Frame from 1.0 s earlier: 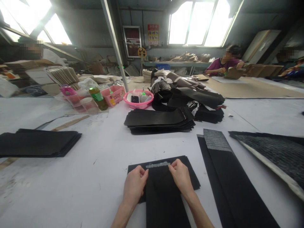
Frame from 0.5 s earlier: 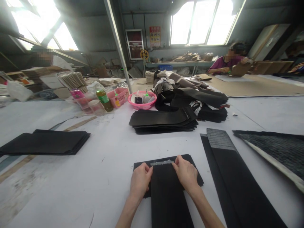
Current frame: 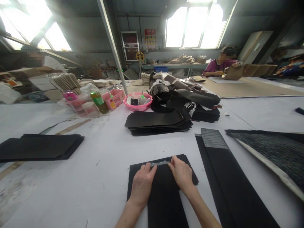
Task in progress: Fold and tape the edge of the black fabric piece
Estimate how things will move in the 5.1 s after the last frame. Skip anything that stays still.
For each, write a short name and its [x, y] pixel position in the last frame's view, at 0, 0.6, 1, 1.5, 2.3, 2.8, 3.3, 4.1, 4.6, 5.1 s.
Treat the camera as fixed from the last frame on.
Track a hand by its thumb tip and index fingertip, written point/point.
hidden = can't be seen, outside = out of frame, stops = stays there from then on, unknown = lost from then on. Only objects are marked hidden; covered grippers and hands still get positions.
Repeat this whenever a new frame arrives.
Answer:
left hand: [150, 174]/[156, 166] [151, 170]/[157, 167] [150, 169]/[156, 166] [153, 166]/[155, 166] [151, 165]/[154, 163] [154, 166]/[155, 166] [153, 168]/[157, 164] [153, 169]/[160, 162] stops
right hand: [171, 163]/[173, 165] [162, 163]/[160, 161] [162, 165]/[160, 162] [162, 164]/[161, 162] [163, 164]/[162, 163] [162, 164]/[162, 165] [162, 166]/[160, 166] [165, 165]/[163, 165] [170, 165]/[167, 165] [174, 163]/[170, 164]

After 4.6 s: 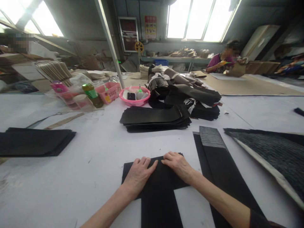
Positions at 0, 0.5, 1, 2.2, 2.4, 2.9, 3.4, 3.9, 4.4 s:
left hand: [148, 168]/[157, 161] [148, 168]/[157, 161] [147, 167]/[151, 164] [138, 169]/[146, 164] [137, 170]/[145, 164] [132, 169]/[142, 163] [145, 172]/[150, 166] [143, 172]/[150, 165] [146, 171]/[157, 162]
right hand: [166, 164]/[163, 164] [170, 163]/[166, 164] [157, 166]/[152, 163] [158, 166]/[150, 162] [157, 165]/[150, 162] [157, 166]/[150, 162] [157, 167]/[152, 163] [169, 163]/[162, 161] [171, 162]/[166, 159]

